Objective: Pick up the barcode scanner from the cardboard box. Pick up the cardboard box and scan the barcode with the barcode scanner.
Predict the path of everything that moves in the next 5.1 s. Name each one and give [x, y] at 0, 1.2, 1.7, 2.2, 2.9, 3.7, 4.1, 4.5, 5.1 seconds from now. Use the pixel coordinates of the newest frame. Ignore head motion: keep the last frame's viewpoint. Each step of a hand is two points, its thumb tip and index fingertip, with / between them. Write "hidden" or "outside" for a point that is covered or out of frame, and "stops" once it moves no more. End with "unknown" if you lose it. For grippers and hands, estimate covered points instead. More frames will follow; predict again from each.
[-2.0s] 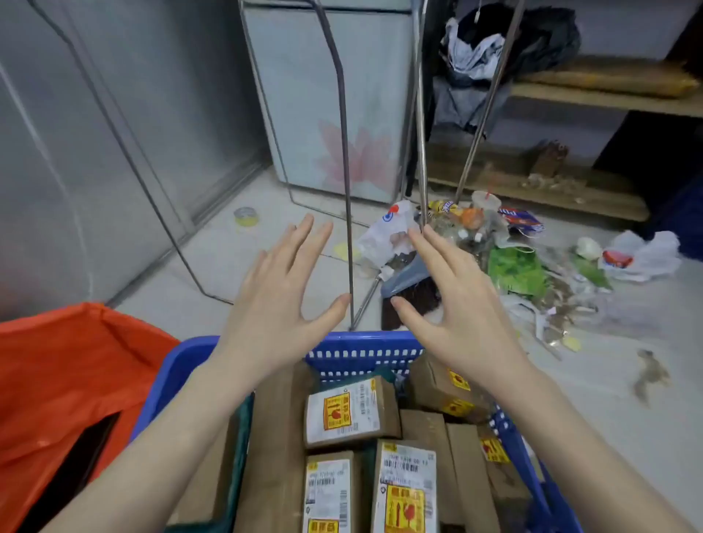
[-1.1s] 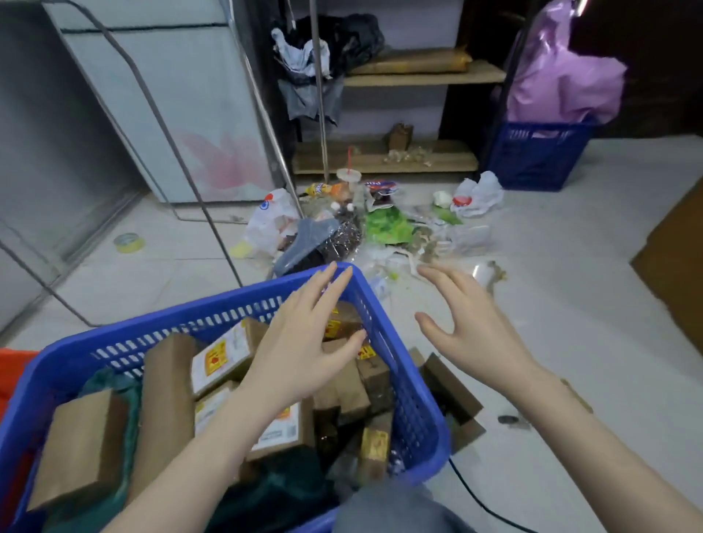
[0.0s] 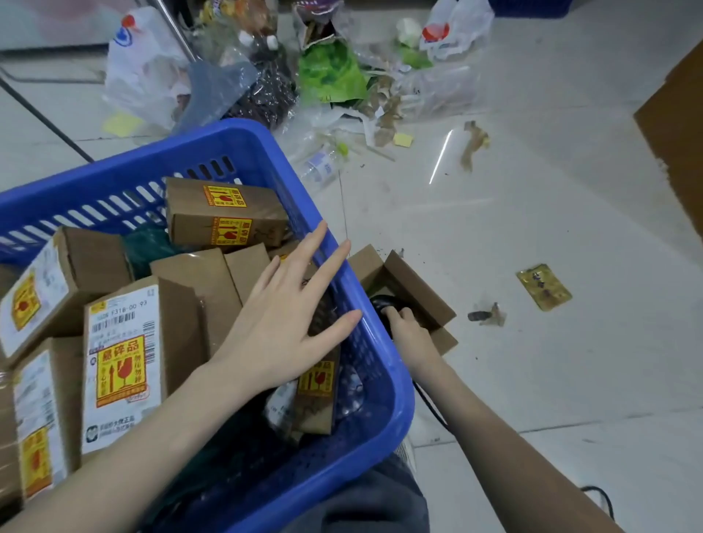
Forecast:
black barcode scanner: [384, 313] hidden hidden outside [43, 344] outside outside outside outside
small cardboard parcel with fragile label: [137, 363] [137, 363] [137, 363] [137, 363] [129, 363] outside outside outside outside

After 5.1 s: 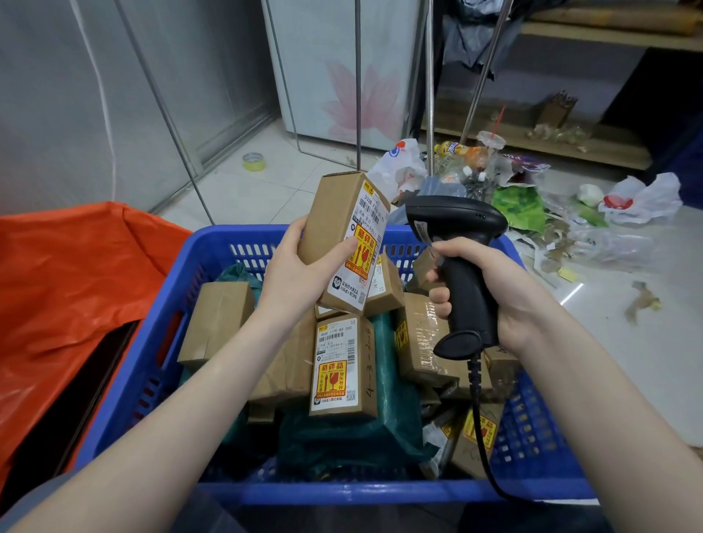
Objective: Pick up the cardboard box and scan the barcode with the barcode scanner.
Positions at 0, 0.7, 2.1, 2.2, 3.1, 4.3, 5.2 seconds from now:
black barcode scanner: [462, 264] [463, 264] [473, 310] [467, 317] [421, 314] [407, 330] [431, 279]
small cardboard parcel with fragile label: [345, 242] [345, 245] [432, 314] [433, 326] [423, 338] stops
cardboard parcel marked 4-3-3004: [343, 366] [343, 366] [343, 366] [343, 366] [349, 368] [357, 350] [355, 290]
left hand: [353, 237]/[325, 214] [354, 239]/[324, 215] [428, 324]/[402, 307] [428, 332]/[403, 308] [357, 326]/[345, 315] [348, 323]/[354, 332] [358, 293]/[333, 268]
right hand: [426, 247]/[435, 266] [425, 250]/[439, 270] [446, 295]/[449, 290] [439, 306]/[441, 301] [395, 312]/[396, 302] [381, 324]/[384, 322] [402, 274]/[400, 268]

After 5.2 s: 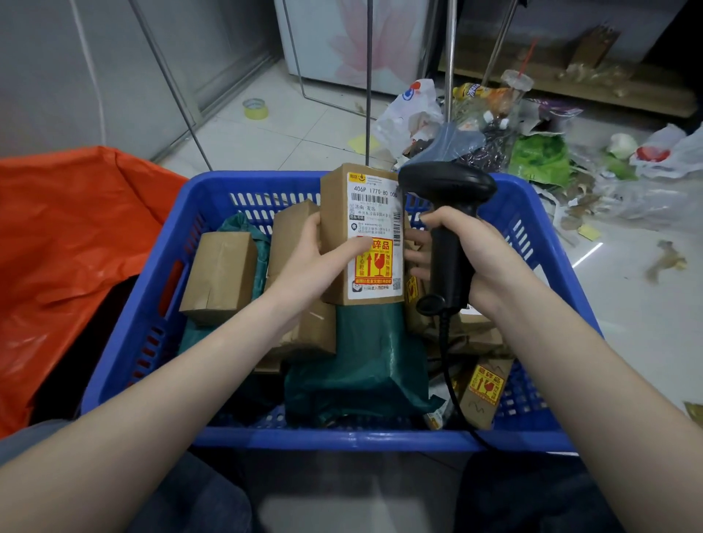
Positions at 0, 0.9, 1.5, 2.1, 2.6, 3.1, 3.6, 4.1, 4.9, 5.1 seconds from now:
black barcode scanner: [448, 225] [465, 218] [467, 220] [465, 222] [465, 222] [457, 232] [423, 264] [411, 283] [402, 293] [414, 277]
cardboard parcel marked 4-3-3004: [364, 235] [343, 213] [342, 214] [341, 214] [340, 214] [350, 236] [361, 277] [359, 297] [354, 318] [350, 316]
left hand: [367, 241]/[339, 214] [359, 218]/[316, 183] [358, 220]/[314, 184] [359, 219]/[316, 185] [359, 218]/[316, 185] [360, 234]/[317, 206] [357, 256]/[331, 260] [355, 269]/[352, 285] [357, 290]/[341, 289] [356, 279]/[338, 269]
right hand: [416, 219]/[414, 213] [426, 199]/[429, 216] [425, 205]/[427, 217] [423, 207]/[426, 219] [423, 209]/[426, 218] [417, 222]/[416, 229] [387, 255]/[392, 257] [377, 276]/[382, 278] [369, 287]/[369, 286] [378, 270]/[384, 267]

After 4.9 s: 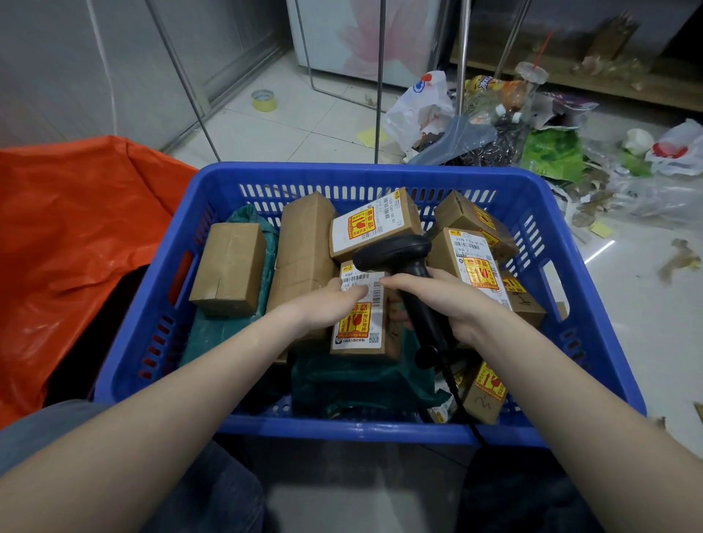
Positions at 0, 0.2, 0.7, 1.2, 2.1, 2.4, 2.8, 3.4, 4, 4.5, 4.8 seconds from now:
black barcode scanner: [411, 286] [424, 270] [491, 204] [508, 182] [474, 173] [475, 181] [503, 173] [513, 175] [510, 176] [497, 186] [493, 189]
cardboard parcel marked 4-4013: [373, 222] [373, 222] [373, 222] [402, 209] [404, 188] [414, 207] [433, 189] [439, 170] [373, 152] [364, 154] [364, 156]
left hand: [365, 282]/[349, 282] [365, 271]/[346, 261] [385, 231]/[363, 174] [406, 242]/[395, 182] [404, 141]/[357, 163] [399, 164]/[393, 175] [391, 177]/[376, 177] [408, 191]/[385, 183] [374, 167]/[334, 147] stops
right hand: [378, 279]/[378, 278] [388, 263]/[394, 260] [453, 189]/[447, 191] [470, 172]/[462, 172] [423, 163]/[439, 153] [423, 168]/[439, 160] [457, 151]/[462, 153] [478, 145]/[480, 158] [478, 141]/[474, 175] [458, 157]/[455, 188] [454, 158]/[450, 189]

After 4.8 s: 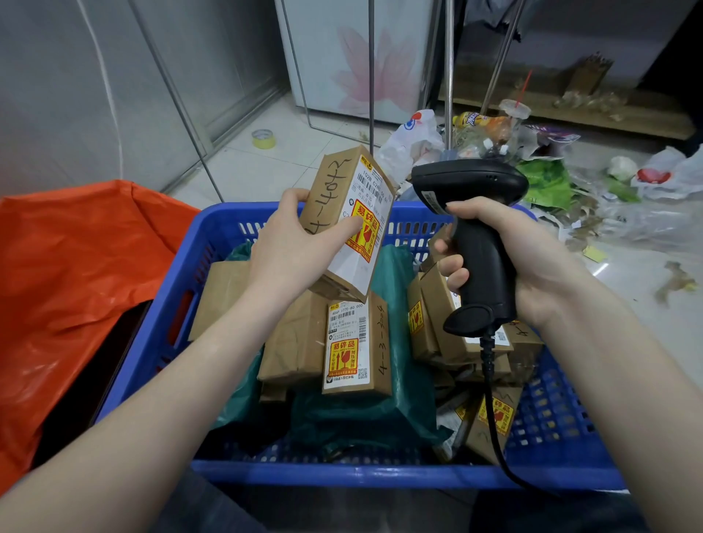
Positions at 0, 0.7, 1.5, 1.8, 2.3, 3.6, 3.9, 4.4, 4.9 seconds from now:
black barcode scanner: [477, 233] [477, 233] [481, 233] [480, 231] [471, 240] [446, 240] [429, 248] [466, 216] [698, 233]
cardboard parcel marked 4-4013: [348, 224] [348, 225] [346, 224] [345, 221] [350, 209] [382, 254] [373, 270] [364, 268] [364, 268]
left hand: [361, 215]/[324, 194] [360, 213]/[320, 189] [358, 213]/[321, 191] [358, 211]/[318, 188] [353, 207]/[321, 211] [349, 240]/[352, 247] [349, 250]/[349, 259] [357, 222]/[352, 220] [496, 242]/[491, 203]
right hand: [438, 206]/[438, 232] [436, 208]/[441, 236] [450, 206]/[444, 230] [448, 205]/[444, 232] [430, 226]/[428, 237] [417, 237]/[424, 230] [399, 246]/[407, 238] [431, 207]/[441, 206] [670, 251]/outside

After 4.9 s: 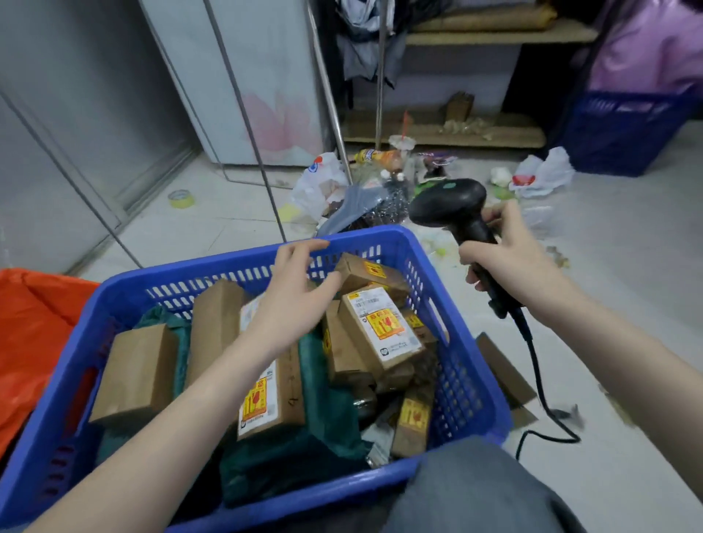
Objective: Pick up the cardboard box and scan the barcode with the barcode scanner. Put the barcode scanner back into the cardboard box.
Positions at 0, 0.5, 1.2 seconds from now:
black barcode scanner: [469, 233] [540, 356] [477, 383]
left hand: [338, 267]/[331, 235] [449, 333]/[441, 301] [432, 348]/[430, 317]
right hand: [455, 250]/[475, 225] [525, 353]/[527, 347] [476, 390]/[476, 377]

